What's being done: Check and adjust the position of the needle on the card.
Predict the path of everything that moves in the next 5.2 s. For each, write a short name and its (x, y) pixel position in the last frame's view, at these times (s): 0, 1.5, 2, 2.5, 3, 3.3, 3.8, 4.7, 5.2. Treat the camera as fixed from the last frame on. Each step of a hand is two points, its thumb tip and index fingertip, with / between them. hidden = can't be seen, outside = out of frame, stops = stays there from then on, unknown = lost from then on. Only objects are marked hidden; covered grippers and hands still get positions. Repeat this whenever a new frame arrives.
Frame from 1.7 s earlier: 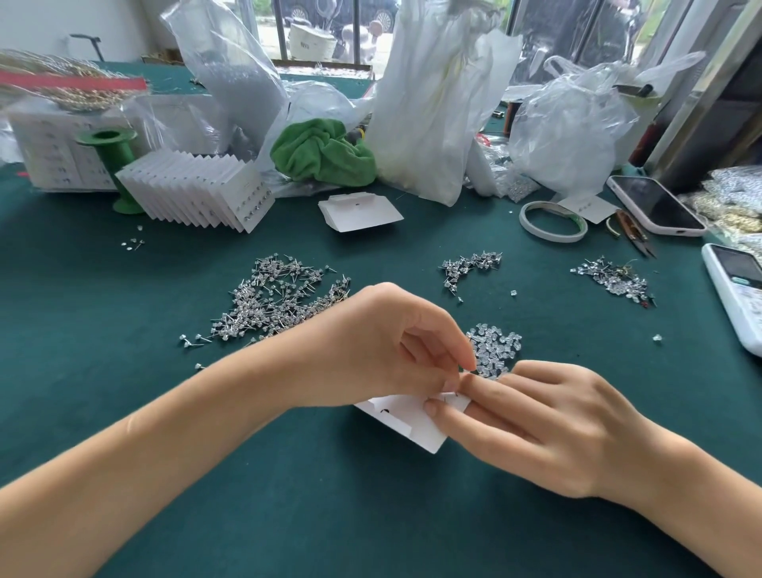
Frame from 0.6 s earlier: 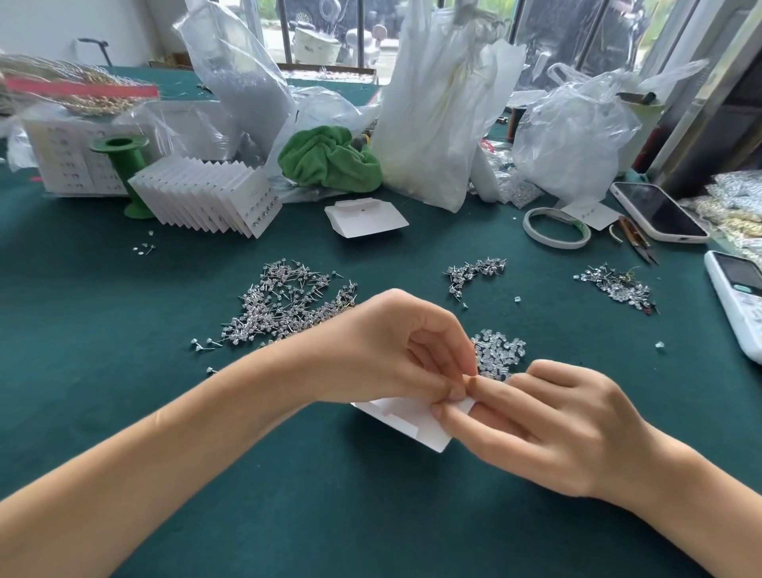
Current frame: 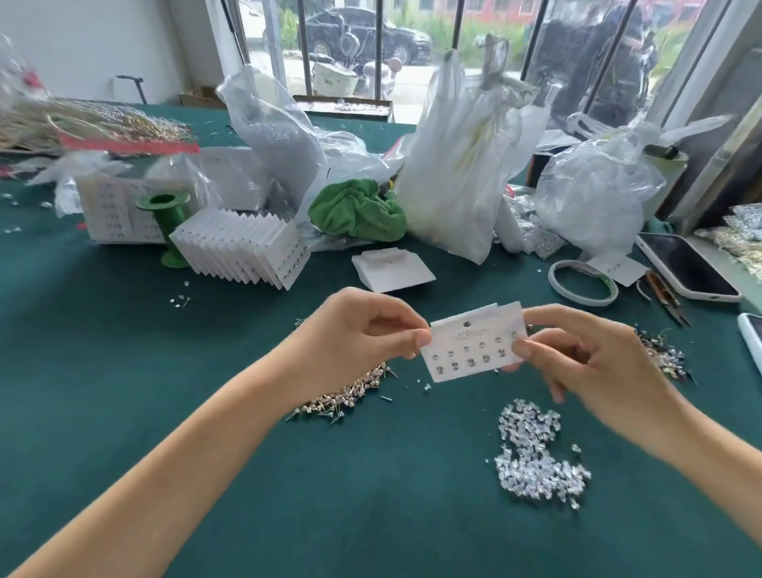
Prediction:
white earring card filled with studs: (474, 342) (289, 245) (296, 256) stops
white perforated earring card: (396, 271) (396, 271) (391, 265) (397, 264) (372, 288) (325, 326) (331, 334) (368, 365) (371, 371)
silver stud earring: hidden hidden hidden hidden hidden hidden (389, 361) (334, 351) (329, 365)
left hand: (428, 337)/(432, 340) (335, 237)/(327, 238) (383, 272)/(391, 266) (396, 269)/(409, 260) (382, 315)/(354, 241) (333, 356)/(326, 266) (341, 370)/(324, 285) (380, 396)/(357, 283) (382, 401)/(366, 289)
right hand: (519, 350)/(497, 325) (387, 266)/(383, 249) (431, 272)/(414, 278) (440, 287)/(430, 282) (376, 308)/(378, 310) (394, 370)/(403, 373) (391, 363)/(391, 368) (333, 359)/(330, 350) (330, 373)/(327, 362)

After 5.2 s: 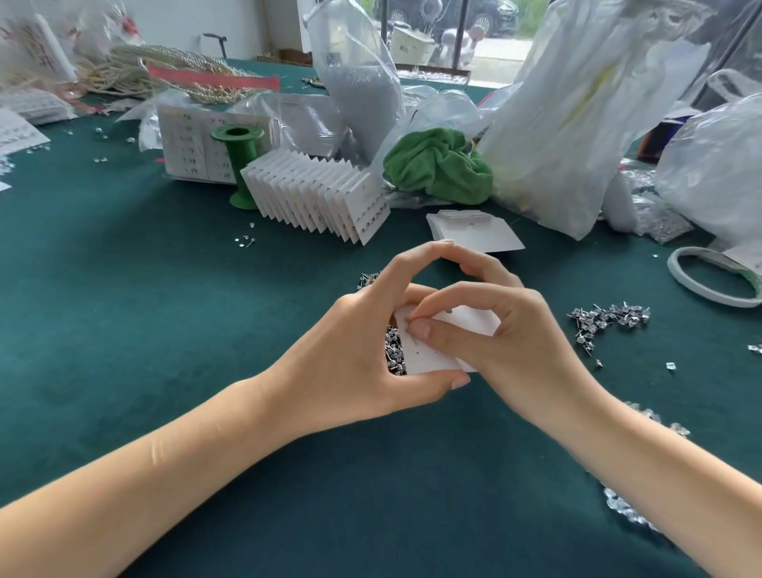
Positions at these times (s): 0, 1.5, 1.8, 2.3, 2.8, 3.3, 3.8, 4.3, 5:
white perforated earring card: (450, 338) (452, 344) (448, 331) (403, 287) (408, 293) (443, 329) (453, 342) (455, 342) (464, 335)
silver stud earring: (408, 321) (410, 329) (410, 326) (366, 288) (369, 294) (402, 326) (414, 338) (418, 338) (418, 333)
silver stud earring: hidden hidden hidden hidden (454, 343) (450, 306) (433, 324) (435, 330) (436, 331)
left hand: (463, 375)/(461, 237) (467, 376)/(465, 246) (462, 364)/(448, 234) (423, 314)/(390, 211) (423, 320)/(392, 217) (459, 364)/(441, 240) (467, 373)/(456, 250) (467, 374)/(456, 255) (476, 372)/(457, 251)
right hand: (407, 331)/(407, 316) (411, 337)/(409, 331) (420, 307)/(404, 310) (460, 331)/(470, 337) (450, 351)/(453, 344) (446, 317)/(449, 313) (439, 335)/(441, 341) (439, 339)/(442, 342) (466, 286)/(475, 301)

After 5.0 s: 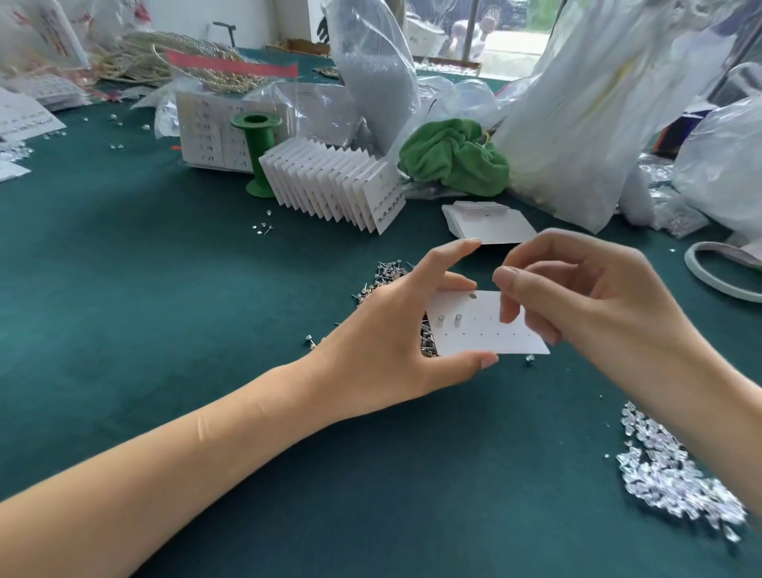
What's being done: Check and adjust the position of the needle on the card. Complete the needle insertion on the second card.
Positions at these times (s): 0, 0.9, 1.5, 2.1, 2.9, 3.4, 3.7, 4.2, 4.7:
white perforated earring card: (486, 323) (563, 313) (696, 334) (726, 352) (748, 346) outside outside outside outside
silver stud earring: (441, 319) (516, 316) hidden hidden hidden hidden hidden hidden hidden
left hand: (498, 358)/(480, 239) (593, 362)/(566, 190) (688, 407)/(684, 227) (733, 414)/(719, 242) (728, 431)/(727, 258) (619, 395)/(626, 387) (634, 410)/(638, 411) (607, 404)/(624, 408) (618, 406)/(626, 410)
right hand: (492, 273)/(501, 288) (541, 307)/(492, 332) (647, 353)/(592, 322) (689, 373)/(646, 324) (699, 378)/(662, 326) outside outside outside outside/(755, 478)

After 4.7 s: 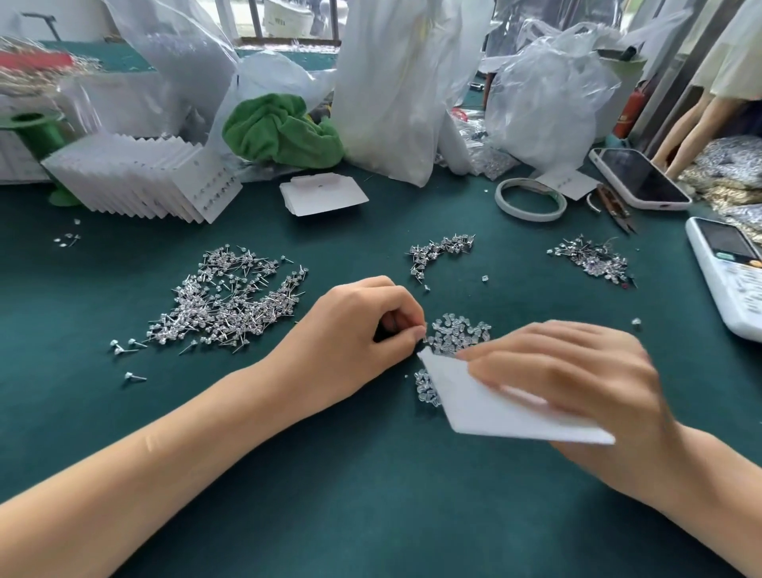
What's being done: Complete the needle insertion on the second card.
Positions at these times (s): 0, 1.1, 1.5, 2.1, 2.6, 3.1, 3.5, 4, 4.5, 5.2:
white perforated earring card: (512, 403) (470, 455) (467, 452) (458, 452) (458, 466) (457, 472) (459, 456) (517, 308) (491, 320) (487, 326)
left hand: (420, 332)/(423, 333) (458, 359)/(461, 367) (457, 363)/(459, 373) (462, 371)/(461, 375) (463, 385)/(464, 385) (461, 396)/(457, 397) (459, 378)/(457, 382) (435, 288)/(452, 322) (450, 311)/(444, 355) (451, 312)/(441, 362)
right hand: (491, 355)/(476, 358) (474, 382)/(456, 391) (471, 383)/(455, 396) (470, 380)/(451, 389) (466, 389)/(453, 396) (463, 395)/(451, 400) (464, 383)/(450, 391) (459, 351)/(466, 354) (463, 359)/(468, 325) (476, 363)/(467, 340)

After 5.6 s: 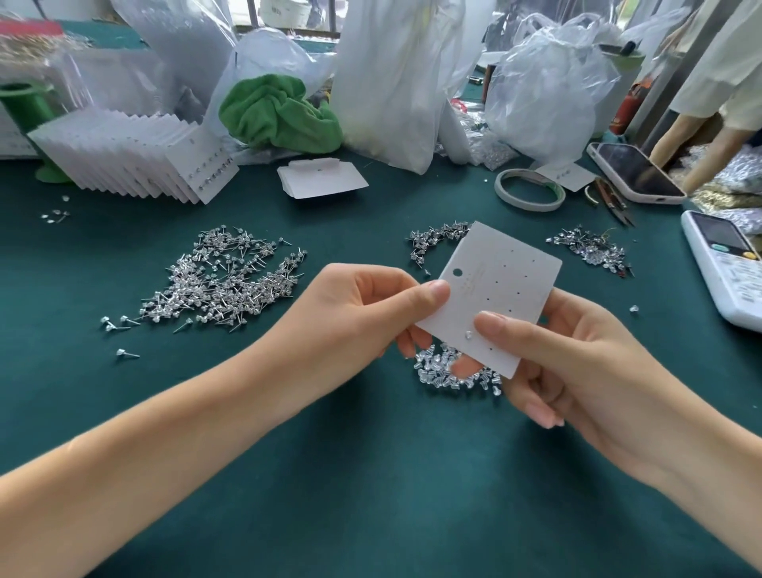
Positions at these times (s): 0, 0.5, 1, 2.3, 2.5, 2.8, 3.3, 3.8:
white perforated earring card: (489, 298) (545, 260) (525, 275) (445, 415) (443, 418) (443, 420) (439, 415) (438, 410)
silver stud earring: (469, 335) (510, 294) hidden hidden hidden hidden hidden hidden
left hand: (450, 282)/(439, 333) (416, 313)/(428, 312) (414, 314)/(421, 313) (447, 362)/(460, 346) (444, 367)/(459, 353) (443, 370)/(460, 359) (445, 362)/(461, 341) (445, 361)/(465, 324)
right hand: (480, 323)/(464, 313) (534, 289)/(512, 275) (503, 318)/(493, 293) (475, 349)/(468, 364) (475, 351)/(464, 364) (476, 351)/(464, 360) (479, 347)/(462, 357) (479, 350)/(467, 365)

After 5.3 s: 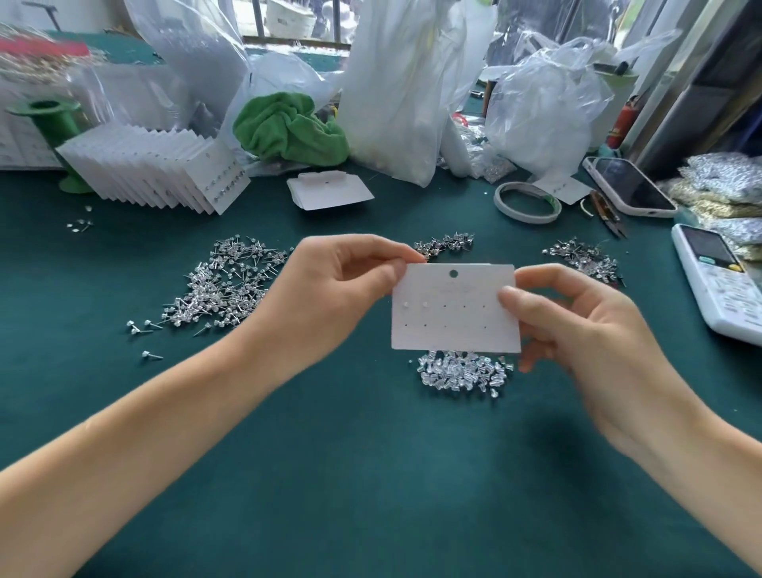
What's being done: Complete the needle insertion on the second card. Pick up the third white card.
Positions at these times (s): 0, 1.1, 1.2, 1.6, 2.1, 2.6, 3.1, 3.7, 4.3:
white perforated earring card: (456, 307) (233, 234) (231, 235) (232, 234) (271, 264) (276, 268) (235, 237) (242, 241) (260, 253)
silver stud earring: (406, 305) hidden hidden hidden (237, 271) (242, 274) (198, 248) (204, 253) (221, 262)
silver stud earring: (425, 305) hidden hidden (209, 238) (254, 266) (256, 270) (212, 241) (219, 247) (236, 257)
silver stud earring: hidden hidden hidden (311, 263) (280, 248) (277, 262) (226, 236) (233, 242) (251, 253)
silver stud earring: hidden hidden hidden hidden hidden hidden hidden (309, 263) (304, 218)
left hand: (403, 266)/(427, 260) (241, 268)/(217, 188) (240, 267)/(213, 188) (250, 264)/(214, 183) (293, 298)/(266, 195) (294, 297)/(267, 201) (258, 261)/(215, 176) (262, 267)/(223, 183) (274, 280)/(244, 189)
right hand: (500, 294)/(502, 294) (323, 263)/(315, 253) (317, 261)/(307, 253) (314, 266)/(313, 266) (285, 255)/(286, 254) (283, 272)/(272, 260) (319, 273)/(315, 268) (314, 265)/(309, 267) (304, 219)/(307, 218)

